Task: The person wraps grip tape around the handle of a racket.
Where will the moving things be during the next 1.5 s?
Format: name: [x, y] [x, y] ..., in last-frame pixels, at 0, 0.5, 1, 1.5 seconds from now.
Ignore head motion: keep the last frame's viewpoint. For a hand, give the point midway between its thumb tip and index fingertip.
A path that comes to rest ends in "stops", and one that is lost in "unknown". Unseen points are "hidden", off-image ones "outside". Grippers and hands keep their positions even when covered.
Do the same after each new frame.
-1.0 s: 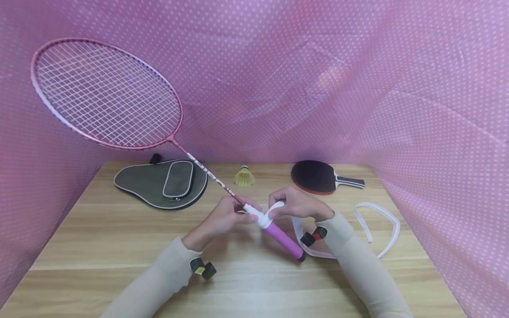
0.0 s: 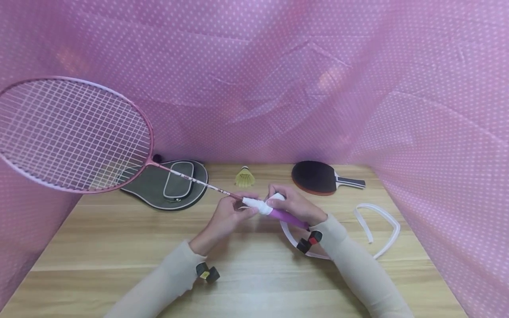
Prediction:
pink badminton racket: [151, 162] [148, 175] [159, 183] [171, 185]
white grip tape: [268, 206] [270, 208] [277, 213] [290, 217]
left hand: [255, 203] [255, 208] [264, 211] [276, 216]
right hand: [266, 204] [263, 213] [276, 210] [288, 215]

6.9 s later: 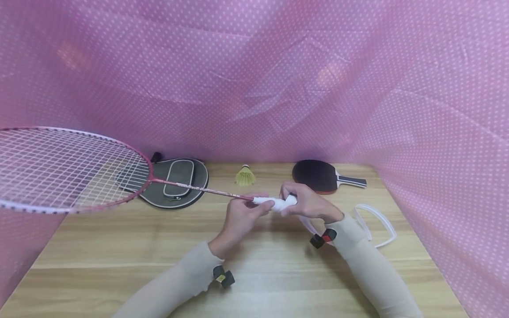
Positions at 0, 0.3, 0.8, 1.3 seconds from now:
pink badminton racket: [152, 179] [157, 168] [163, 165] [166, 167]
white grip tape: [282, 204] [281, 204] [287, 212] [291, 215]
right hand: [281, 208] [281, 208] [291, 209] [299, 209]

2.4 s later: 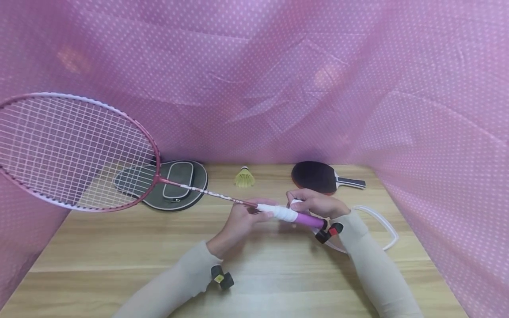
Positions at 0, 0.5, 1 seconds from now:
pink badminton racket: [158, 178] [157, 168] [152, 178]
white grip tape: [288, 214] [281, 205] [282, 208]
left hand: [271, 207] [265, 198] [265, 202]

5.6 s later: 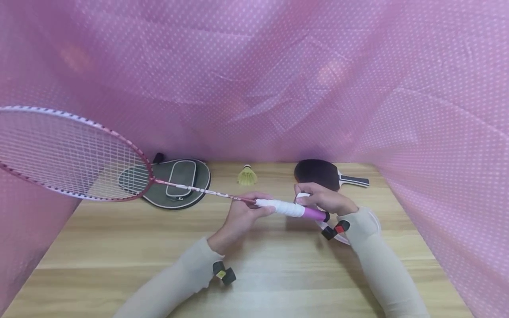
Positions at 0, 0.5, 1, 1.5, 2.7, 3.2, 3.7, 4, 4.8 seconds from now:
pink badminton racket: [154, 180] [159, 176] [163, 178] [160, 193] [160, 189] [160, 201] [156, 183] stops
white grip tape: [293, 209] [295, 214] [295, 210] [301, 214] [305, 219] [309, 223] [298, 211] [299, 214] [301, 219]
left hand: [270, 203] [274, 206] [271, 203] [276, 209] [277, 212] [283, 218] [271, 205] [273, 207] [274, 209]
right hand: [297, 202] [300, 208] [300, 207] [301, 216] [310, 209] [311, 215] [301, 207] [298, 215] [306, 215]

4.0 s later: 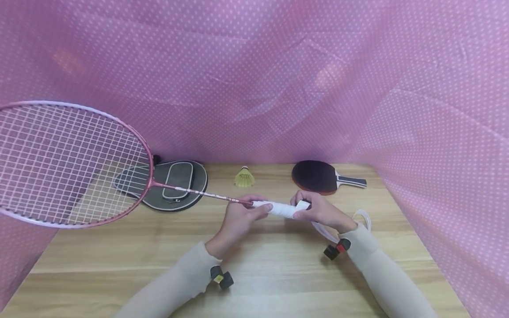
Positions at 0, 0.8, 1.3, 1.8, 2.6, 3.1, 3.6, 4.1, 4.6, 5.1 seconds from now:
pink badminton racket: [152, 183] [153, 180] [156, 182] [149, 196] [148, 186] [148, 186] [145, 193] [145, 187] stops
white grip tape: [292, 211] [294, 216] [302, 221] [298, 215] [294, 213] [299, 215] [299, 214] [296, 211] stops
right hand: [291, 212] [299, 213] [309, 208] [301, 207] [295, 212] [306, 208] [303, 207] [300, 204] [299, 204] [297, 210]

